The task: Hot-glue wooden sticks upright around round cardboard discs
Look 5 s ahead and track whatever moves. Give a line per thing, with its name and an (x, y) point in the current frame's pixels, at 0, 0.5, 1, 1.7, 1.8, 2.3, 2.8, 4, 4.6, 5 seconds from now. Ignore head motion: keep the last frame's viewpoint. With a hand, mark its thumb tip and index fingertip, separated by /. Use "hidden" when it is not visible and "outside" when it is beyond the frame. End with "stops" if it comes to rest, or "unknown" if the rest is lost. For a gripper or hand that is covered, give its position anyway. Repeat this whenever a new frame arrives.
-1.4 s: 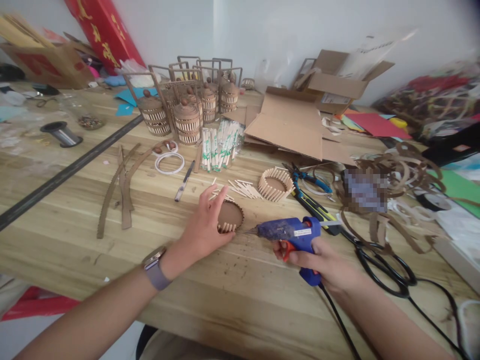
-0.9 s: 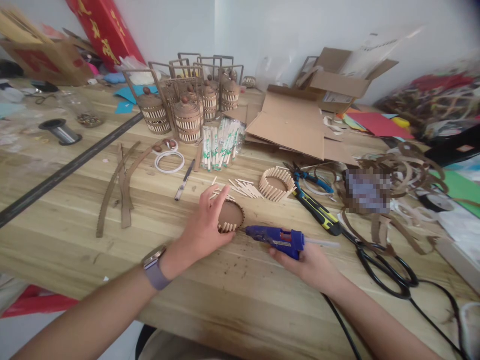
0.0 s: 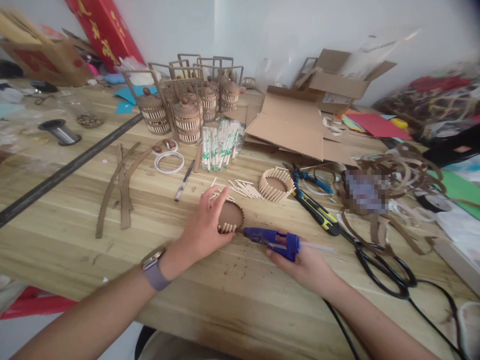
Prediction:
blue hot glue gun: (276, 241) (277, 242) (282, 236) (272, 257) stops
bunch of loose short wooden sticks: (245, 188) (245, 188) (245, 188) (245, 188) (243, 188) (242, 201) (256, 210) stops
short wooden stick: hidden hidden hidden hidden hidden hidden (245, 226) (239, 233) stops
left hand: (228, 228)/(230, 187) (228, 228)/(231, 186) (229, 230)/(231, 186) (229, 229)/(228, 184) (228, 230)/(227, 185) (229, 234)/(230, 188) (229, 235)/(235, 191) (233, 237)/(237, 191) stops
right hand: (268, 249)/(263, 246) (267, 249)/(263, 247) (270, 247)/(272, 254) (265, 213)/(265, 218) (255, 202)/(248, 198) (249, 206)/(251, 212) (245, 227)/(245, 227) (243, 233)/(241, 236) (242, 233)/(240, 237) (261, 237)/(272, 245)

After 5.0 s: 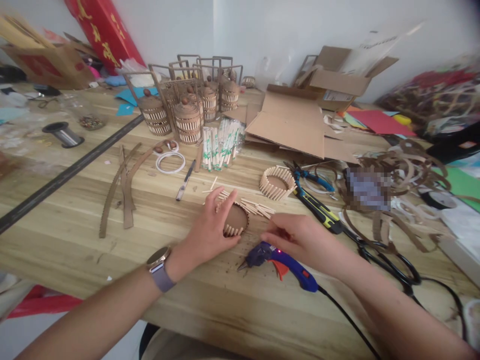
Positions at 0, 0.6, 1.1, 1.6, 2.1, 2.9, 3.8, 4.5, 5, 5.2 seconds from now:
blue hot glue gun: (274, 254) (275, 237) (297, 231) (290, 240) (283, 244) (282, 245) (283, 245) (272, 262) stops
right hand: (263, 235)/(274, 244) (292, 255)/(291, 246) (285, 248)/(286, 248) (276, 251)/(277, 250) (273, 252)/(276, 253) (271, 252)/(273, 253) (272, 252)/(273, 250) (274, 261)/(286, 286) (271, 216)/(270, 219) (265, 213)/(264, 216)

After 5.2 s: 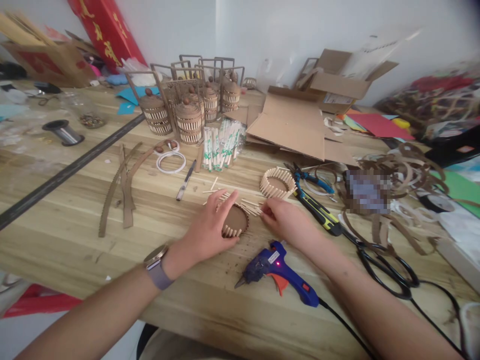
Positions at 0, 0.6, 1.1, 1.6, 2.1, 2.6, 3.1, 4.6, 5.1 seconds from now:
blue hot glue gun: (272, 262) (272, 262) (272, 262) (272, 262) (272, 262) (273, 263) (300, 230) (282, 240) (282, 241)
short wooden stick: (262, 210) (249, 230) (243, 233) (243, 234) (244, 232) (241, 230) stops
left hand: (234, 235)/(238, 191) (235, 235)/(238, 191) (236, 234)/(238, 191) (239, 236)/(240, 192) (244, 236)/(239, 191) (235, 235)/(236, 192) stops
right hand: (265, 214)/(264, 217) (251, 231)/(250, 232) (246, 235)/(246, 236) (245, 233)/(246, 239) (245, 235)/(244, 231) (295, 288)/(298, 279) (299, 258)/(301, 253) (272, 248)/(269, 252) (272, 249)/(264, 245)

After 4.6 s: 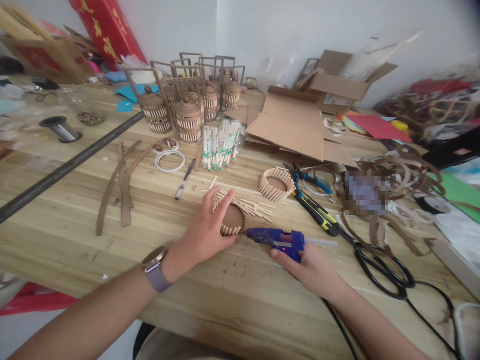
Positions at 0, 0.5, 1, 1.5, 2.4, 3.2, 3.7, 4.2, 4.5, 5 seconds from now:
blue hot glue gun: (281, 240) (280, 241) (280, 241) (294, 232) (269, 263) stops
short wooden stick: hidden hidden hidden hidden hidden (259, 218) (251, 227) (242, 231) stops
right hand: (270, 248)/(267, 252) (270, 248)/(262, 245) (271, 248)/(264, 248) (281, 242)/(280, 252) (269, 220)/(267, 221) (267, 223)/(261, 221) (253, 227)/(251, 230) (246, 233)/(244, 236) stops

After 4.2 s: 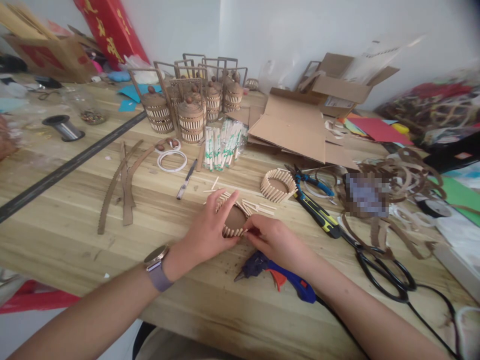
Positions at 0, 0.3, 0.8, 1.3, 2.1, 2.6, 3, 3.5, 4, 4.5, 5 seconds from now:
blue hot glue gun: (271, 265) (271, 265) (271, 265) (271, 259) (298, 213) (285, 230) (281, 236) (279, 239) stops
right hand: (247, 233)/(246, 237) (246, 232)/(245, 238) (245, 234)/(244, 236) (281, 277)/(291, 275) (291, 240)/(287, 231) (271, 245)/(275, 247) (271, 247)/(268, 246) (270, 248)/(268, 248) stops

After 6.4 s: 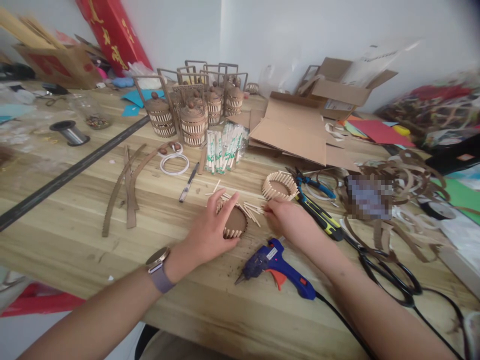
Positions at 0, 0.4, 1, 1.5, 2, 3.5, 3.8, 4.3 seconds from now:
blue hot glue gun: (271, 259) (271, 259) (271, 259) (271, 259) (271, 259) (270, 245) (290, 232) (285, 234)
short wooden stick: hidden (262, 208) (244, 232) (242, 233) (241, 234) (239, 231) stops
right hand: (268, 211)/(267, 215) (266, 213)/(260, 211) (247, 234)/(244, 236) (246, 233)/(245, 237) (246, 232)/(246, 238) (283, 260)/(288, 259) (286, 250)/(285, 246) (272, 246)/(274, 246)

